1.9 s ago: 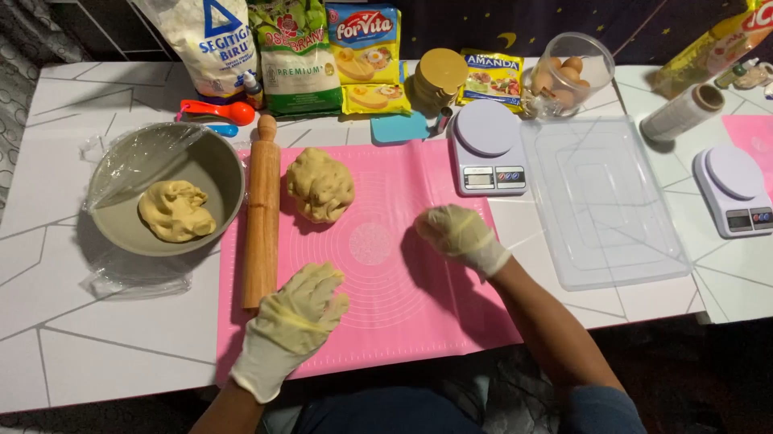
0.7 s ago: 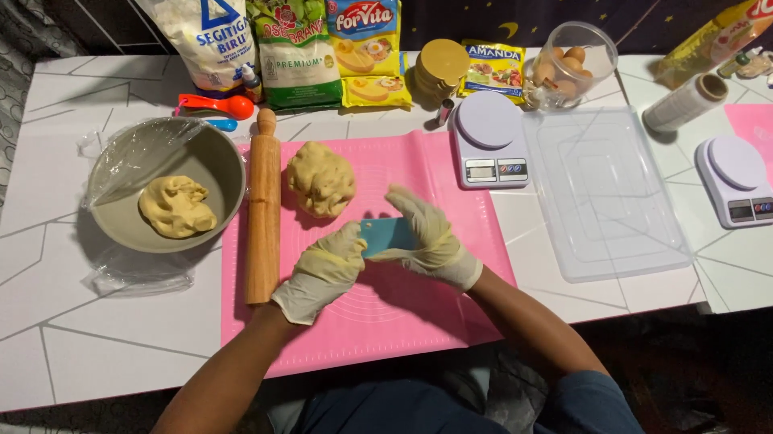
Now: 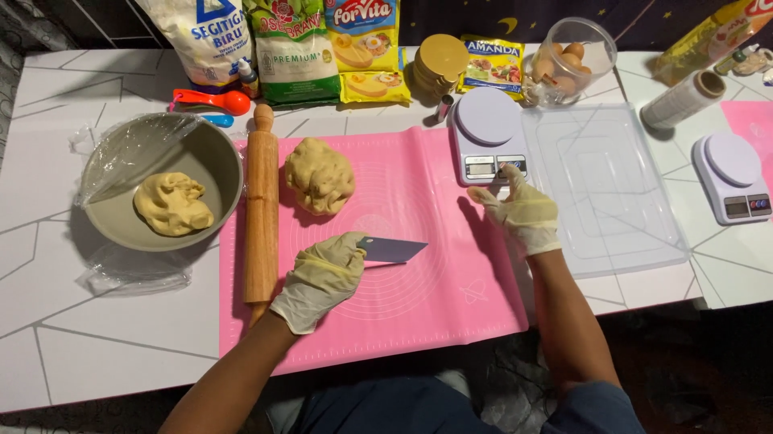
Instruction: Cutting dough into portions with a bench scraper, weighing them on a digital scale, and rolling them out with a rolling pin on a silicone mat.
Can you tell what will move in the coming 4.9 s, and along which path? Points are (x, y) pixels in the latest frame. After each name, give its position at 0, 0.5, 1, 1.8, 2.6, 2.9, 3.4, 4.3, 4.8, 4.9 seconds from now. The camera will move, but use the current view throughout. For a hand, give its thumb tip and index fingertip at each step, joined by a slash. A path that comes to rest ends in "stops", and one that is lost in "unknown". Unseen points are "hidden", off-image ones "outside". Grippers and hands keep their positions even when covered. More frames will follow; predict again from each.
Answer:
blue plastic bench scraper: (390, 250) (386, 250) (383, 225) (301, 199) (327, 207) (313, 219) (321, 249) (341, 179) (322, 176) (331, 171)
small portion of dough: hidden hidden hidden hidden (325, 219) (321, 227) (328, 234) (342, 248) stops
left hand: (353, 246)/(359, 242) (354, 250)/(360, 241) (336, 197)/(337, 185) (323, 170)/(322, 144) (339, 157)/(331, 135) (340, 151)/(331, 133) (344, 143)/(332, 129) (311, 122)/(301, 120) (309, 169)/(301, 164) (310, 172)/(302, 171)
right hand: (470, 191)/(501, 168) (467, 187)/(504, 162) (396, 229)/(388, 215) (330, 202)/(327, 199) (347, 209)/(338, 200) (314, 210)/(310, 204) (329, 240)/(328, 236) (350, 184)/(351, 181) (339, 185)/(321, 141) (343, 231)/(327, 204)

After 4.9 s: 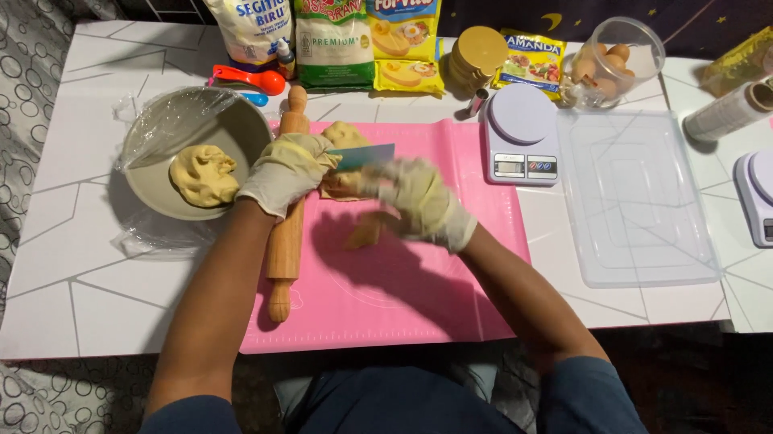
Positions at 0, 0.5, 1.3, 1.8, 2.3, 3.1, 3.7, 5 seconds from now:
blue plastic bench scraper: (360, 157) (361, 156) (361, 156) (361, 156) (361, 156) (353, 137) (389, 182) (390, 177)
small portion of dough: (365, 233) (390, 230) (520, 119) (533, 115) (523, 115) (402, 203) (405, 204) (525, 123)
left hand: (339, 156)/(331, 154) (340, 225)/(321, 193) (354, 286)/(379, 275) (383, 274)/(369, 245) (372, 273)/(368, 245) (345, 144)/(343, 128) (394, 196)/(377, 188) (402, 195)/(388, 179)
right hand: (366, 217)/(354, 189) (392, 239)/(393, 223) (520, 115)/(528, 107) (427, 236)/(439, 200) (517, 128)/(529, 110) (396, 207)/(399, 194) (397, 211)/(400, 195) (425, 213)/(421, 219)

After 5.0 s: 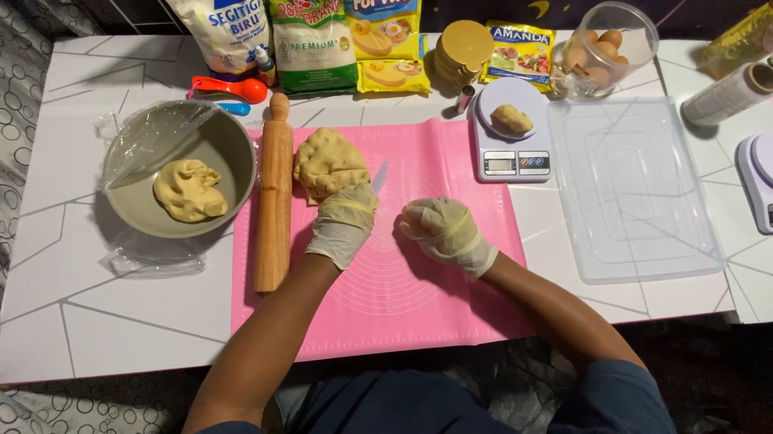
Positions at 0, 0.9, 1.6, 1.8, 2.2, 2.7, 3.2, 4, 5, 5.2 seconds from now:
blue plastic bench scraper: (378, 180) (363, 159) (336, 136) (338, 135) (344, 142) (325, 150) stops
small portion of dough: (512, 119) (512, 119) (512, 119) (512, 119) (507, 118) (479, 148) (452, 180) (413, 227) stops
tiny dough scrap: hidden (387, 190) (347, 175) (350, 178) hidden hidden hidden hidden hidden hidden
left hand: (391, 197)/(376, 182) (366, 175)/(347, 157) (336, 161)/(323, 134) (337, 162)/(323, 134) (335, 162)/(330, 153) (348, 219)/(340, 188) (373, 279)/(378, 249) (383, 276)/(379, 240) (388, 275)/(381, 239) (387, 277)/(374, 245)
right hand: (413, 217)/(410, 223) (423, 210)/(422, 209) (357, 175)/(353, 181) (349, 192)/(345, 181) (497, 121)/(506, 102) (471, 150)/(471, 147) (386, 256)/(386, 204) (502, 207)/(512, 217) (438, 212)/(441, 190) (371, 240)/(393, 190)

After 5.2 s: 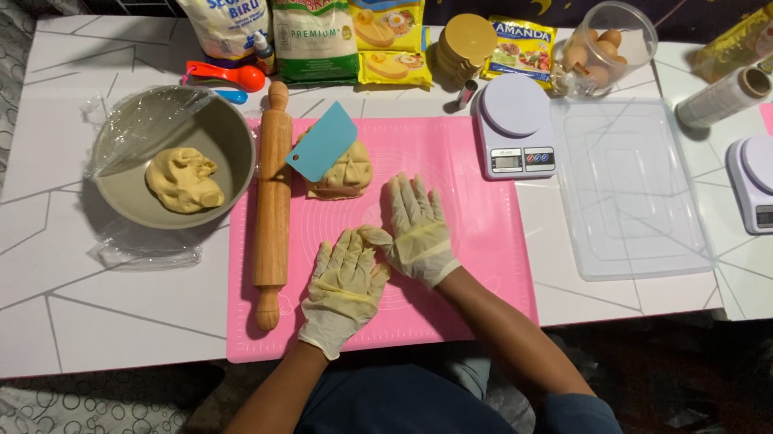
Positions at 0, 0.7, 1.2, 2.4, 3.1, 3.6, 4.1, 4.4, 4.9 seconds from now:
small portion of dough: (409, 221) (398, 220) (388, 218) (405, 223) (401, 221) (410, 225) (418, 228) (422, 231) (444, 228)
left hand: (385, 272)/(373, 240) (298, 256)/(280, 221) (306, 266)/(276, 218) (424, 250)/(417, 254) (405, 250)/(396, 225) (383, 251)/(378, 209) (380, 248)/(377, 212) (380, 247)/(376, 211) (382, 261)/(373, 227)
right hand: (369, 234)/(393, 184) (369, 223)/(390, 179) (368, 260)/(388, 198) (504, 132)/(505, 104) (400, 222)/(398, 197) (374, 251)/(396, 192) (393, 250)/(390, 217) (420, 246)/(415, 235) (424, 268)/(404, 242)

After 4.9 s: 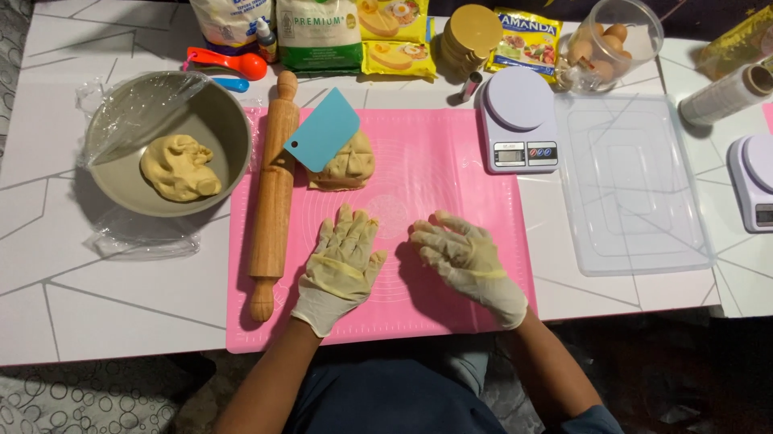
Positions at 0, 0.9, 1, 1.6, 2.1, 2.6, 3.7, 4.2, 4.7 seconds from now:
small portion of dough: (446, 223) (490, 219) (495, 219) (469, 220) (462, 214) (456, 209) (451, 217) (414, 235) (421, 238)
left hand: (383, 256)/(375, 221) (381, 257)/(376, 221) (380, 257)/(376, 221) (381, 258)/(377, 221) (382, 256)/(377, 221) (381, 259)/(376, 223) (381, 262)/(377, 224) (368, 267)/(361, 247) (299, 254)/(240, 224)
right hand: (425, 263)/(406, 237) (468, 218)/(464, 214) (506, 200)/(497, 200) (434, 214)/(442, 213) (441, 205)/(449, 209) (421, 219)/(427, 209) (423, 215)/(432, 224) (411, 235)/(403, 232) (407, 251)/(391, 216)

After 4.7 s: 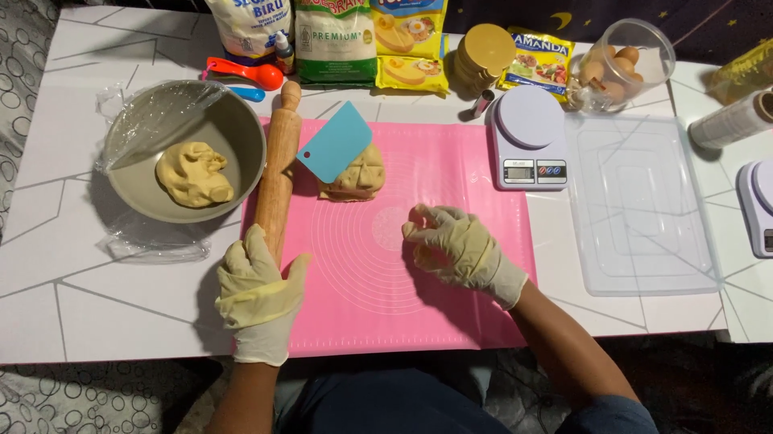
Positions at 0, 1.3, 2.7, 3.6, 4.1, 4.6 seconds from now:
wooden rolling pin: (273, 193) (372, 246) (396, 259) (399, 270) (397, 227) (399, 261)
small portion of dough: (428, 251) hidden (400, 237) stops
left hand: (307, 262)/(251, 230) (334, 281)/(336, 239) (377, 271)/(364, 218) (380, 293)/(367, 236) (357, 188)/(335, 152) (370, 266)/(352, 221)
right hand: (414, 262)/(399, 227) (456, 236)/(455, 187) (428, 245)/(436, 191) (427, 278)/(446, 214) (419, 187)/(434, 140) (424, 272)/(443, 209)

